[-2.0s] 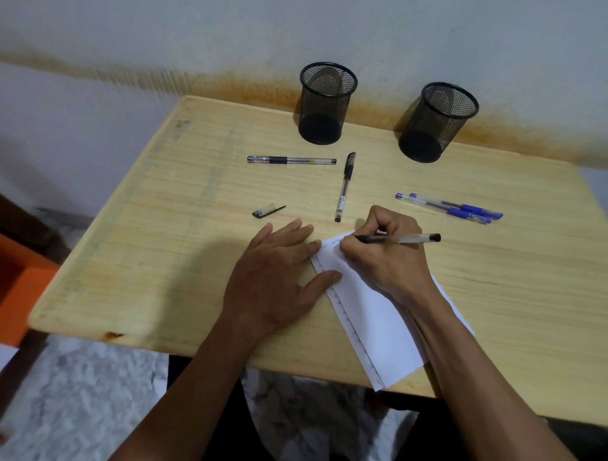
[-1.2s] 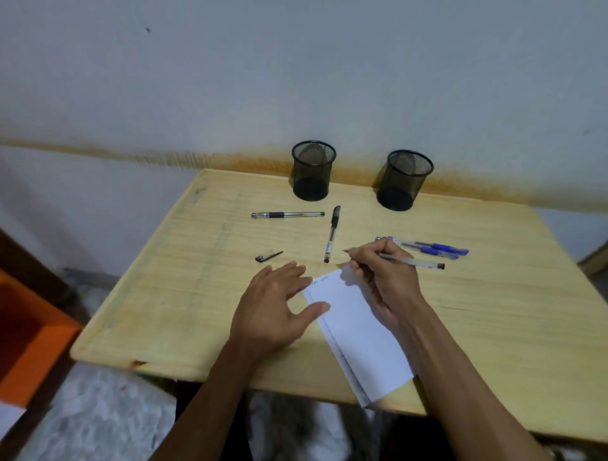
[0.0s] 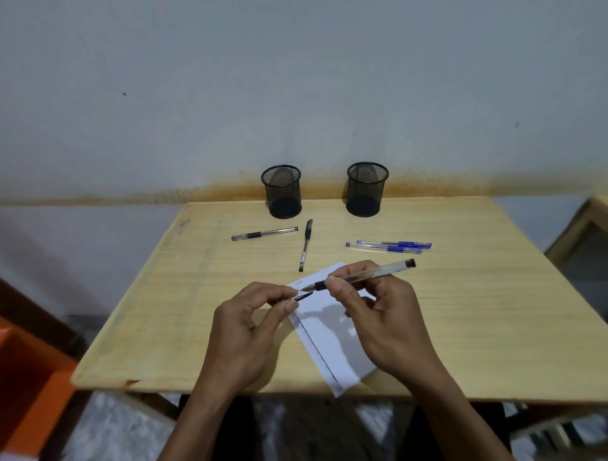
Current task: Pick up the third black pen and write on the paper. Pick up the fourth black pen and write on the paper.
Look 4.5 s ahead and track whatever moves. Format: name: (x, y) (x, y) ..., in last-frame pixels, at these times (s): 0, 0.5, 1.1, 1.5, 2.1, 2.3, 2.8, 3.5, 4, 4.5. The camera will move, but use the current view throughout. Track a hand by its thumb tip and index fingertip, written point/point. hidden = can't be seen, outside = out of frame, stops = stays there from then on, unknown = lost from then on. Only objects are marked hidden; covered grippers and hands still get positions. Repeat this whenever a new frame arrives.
black gel pen: (359, 277) (346, 273) (319, 271) (321, 235) (318, 240) (316, 241) stops
black gel pen: (265, 233) (265, 233) (265, 233) (265, 233) (265, 233) (263, 235) (319, 245) (375, 272) (388, 252) (379, 262)
black pen cap: (300, 298) (290, 296) (282, 271) (316, 219) (314, 222) stops
black pen cap: (239, 237) (239, 237) (239, 237) (239, 237) (239, 237) (239, 238) (283, 236) (290, 301) (260, 279) (257, 267)
left hand: (291, 304)/(296, 296) (292, 297)/(297, 290) (279, 273)/(283, 263) (264, 281)/(256, 273) (267, 285)/(258, 276) (267, 283)/(258, 272) (265, 280)/(252, 259) (291, 307)/(294, 308) (266, 284)/(267, 279) (264, 269)/(261, 266)
right hand: (333, 276)/(328, 283) (310, 277)/(310, 284) (321, 271)/(327, 267) (323, 233)/(325, 243) (279, 224)/(280, 221) (273, 230)/(275, 228) (326, 245)/(325, 246) (365, 265)/(360, 280) (367, 250)/(368, 252) (351, 265)/(354, 265)

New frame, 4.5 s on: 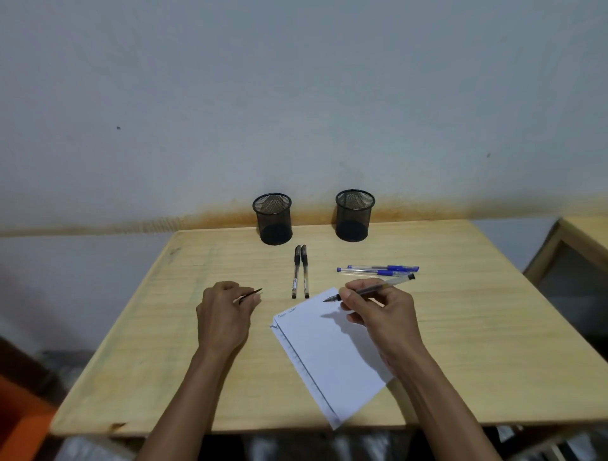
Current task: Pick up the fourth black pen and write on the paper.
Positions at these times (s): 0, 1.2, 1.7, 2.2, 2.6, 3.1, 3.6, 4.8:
black gel pen: (371, 288) (332, 304) (332, 307) (335, 303) (334, 303) (337, 302) (339, 300) (347, 290)
left hand: (256, 296)/(253, 294) (296, 344)/(282, 323) (295, 343)/(284, 321) (295, 342)/(283, 321) (295, 341)/(284, 320) (294, 341)/(283, 320) (295, 341)/(283, 320) (252, 302)/(254, 305)
right hand: (343, 291)/(346, 291) (304, 315)/(310, 314) (304, 317)/(312, 318) (305, 316)/(315, 316) (305, 316)/(316, 315) (306, 314)/(318, 314) (310, 310)/(321, 311) (310, 293)/(314, 288)

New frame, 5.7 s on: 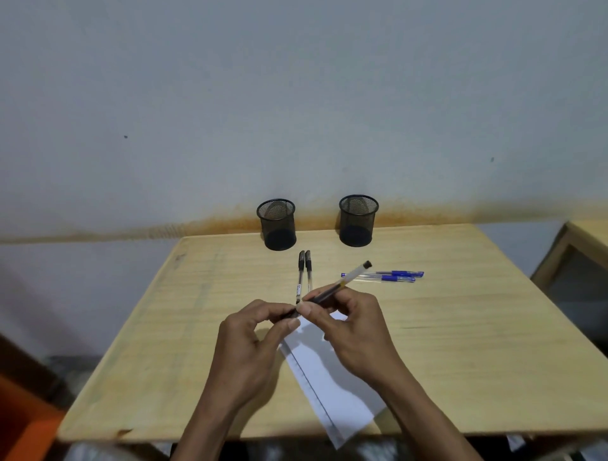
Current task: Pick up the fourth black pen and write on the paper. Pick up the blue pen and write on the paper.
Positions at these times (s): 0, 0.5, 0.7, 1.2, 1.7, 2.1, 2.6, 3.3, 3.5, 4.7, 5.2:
black gel pen: (334, 288) (316, 290) (312, 293) (324, 264) (313, 267) (315, 281) stops
blue gel pen: (379, 278) (379, 278) (379, 278) (379, 278) (379, 278) (379, 278) (371, 286) (348, 302) (352, 305) (371, 301) (355, 305)
black pen cap: (289, 314) (277, 305) (279, 298) (315, 246) (314, 259) stops
blue pen cap: (407, 279) (407, 279) (407, 279) (407, 279) (407, 279) hidden hidden (307, 321) (305, 325) (249, 315) (257, 311)
left hand: (295, 320)/(299, 312) (279, 309)/(286, 299) (280, 300)/(288, 295) (273, 311)/(260, 296) (272, 320)/(262, 317) (278, 323)/(261, 313) (283, 325)/(260, 311) (317, 328)/(314, 312) (312, 329)/(316, 322) (262, 306)/(250, 302) (313, 356)/(300, 328)
right hand: (301, 303)/(302, 304) (336, 278)/(339, 252) (320, 291)/(316, 285) (327, 264)/(327, 270) (314, 267)/(318, 279) (376, 272)/(378, 274) (372, 279)/(379, 282) (344, 299)/(346, 297) (328, 305)/(322, 312) (346, 296)/(345, 304) (326, 322)/(326, 314)

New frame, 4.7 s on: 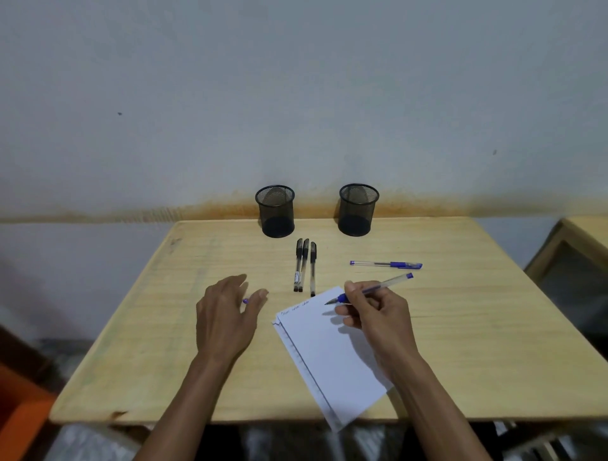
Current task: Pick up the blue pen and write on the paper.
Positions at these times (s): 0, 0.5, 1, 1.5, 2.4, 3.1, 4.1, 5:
blue gel pen: (371, 290) (349, 291) (344, 297) (345, 296) (350, 294) (354, 293) (380, 285) (364, 285)
blue pen cap: (247, 301) (255, 298) (255, 298) (255, 298) (255, 298) (255, 298) (262, 295) (308, 298)
left hand: (261, 292)/(248, 288) (312, 343)/(298, 315) (311, 342)/(297, 317) (310, 341)/(296, 314) (311, 339)/(297, 313) (311, 339)/(297, 312) (250, 296)/(249, 310) (297, 301)/(303, 292)
right hand: (346, 284)/(345, 292) (324, 310)/(325, 302) (320, 308)/(328, 309) (323, 308)/(332, 311) (323, 306)/(333, 308) (326, 303)/(336, 306) (340, 282)/(346, 281) (328, 290)/(331, 288)

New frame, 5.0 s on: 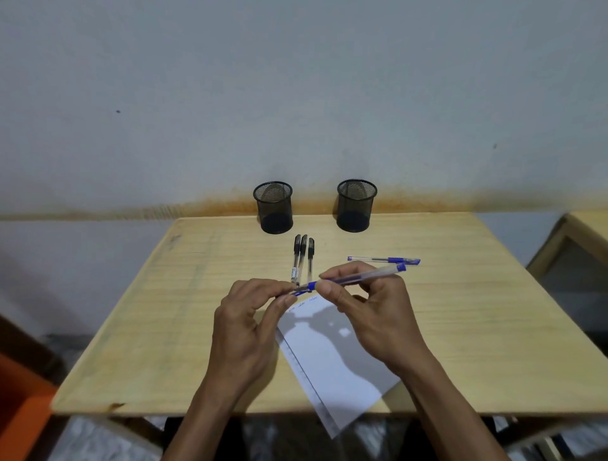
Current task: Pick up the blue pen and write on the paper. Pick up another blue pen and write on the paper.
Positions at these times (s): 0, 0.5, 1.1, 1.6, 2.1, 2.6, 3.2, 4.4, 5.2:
blue gel pen: (353, 278) (352, 281) (316, 277) (330, 256) (332, 261) stops
blue gel pen: (384, 259) (384, 259) (384, 259) (384, 259) (384, 259) (361, 254) (335, 282) (371, 276) (362, 283)
blue pen cap: (300, 293) (297, 292) (285, 283) (325, 243) stops
blue pen cap: (412, 261) (412, 261) (412, 261) (412, 261) hidden hidden (293, 296) (251, 276) (253, 278)
left hand: (289, 295)/(295, 286) (296, 293)/(302, 286) (281, 281)/(286, 278) (267, 303)/(257, 294) (273, 308)/(256, 298) (275, 309)/(257, 298) (299, 298)/(302, 288) (245, 278)/(247, 282) (305, 328)/(299, 300)
right hand: (319, 284)/(322, 282) (313, 289)/(317, 282) (318, 275)/(319, 270) (331, 254)/(334, 264) (372, 252)/(372, 246) (360, 252)/(362, 259) (323, 281)/(328, 282) (343, 280)/(347, 275) (332, 292)/(333, 289)

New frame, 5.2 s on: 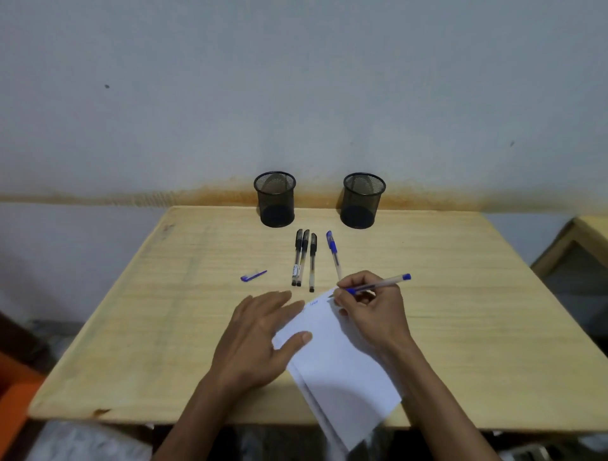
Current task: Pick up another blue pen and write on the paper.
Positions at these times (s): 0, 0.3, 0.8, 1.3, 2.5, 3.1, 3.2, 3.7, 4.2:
blue gel pen: (371, 286) (357, 292) (336, 286) (329, 283) (334, 285) (341, 281) (348, 280) (393, 294) (438, 304)
left hand: (307, 332)/(301, 301) (310, 342)/(307, 308) (309, 346)/(305, 314) (308, 345)/(305, 314) (309, 345)/(305, 312) (309, 345)/(305, 311) (310, 345)/(306, 313) (311, 346)/(306, 310) (249, 275)/(246, 286)
right hand: (337, 294)/(339, 291) (335, 310)/(341, 304) (329, 306)/(340, 308) (330, 307)/(344, 309) (334, 307)/(347, 307) (339, 299)/(353, 300) (343, 294)/(356, 294) (350, 288)/(364, 293) (351, 285)/(362, 291)

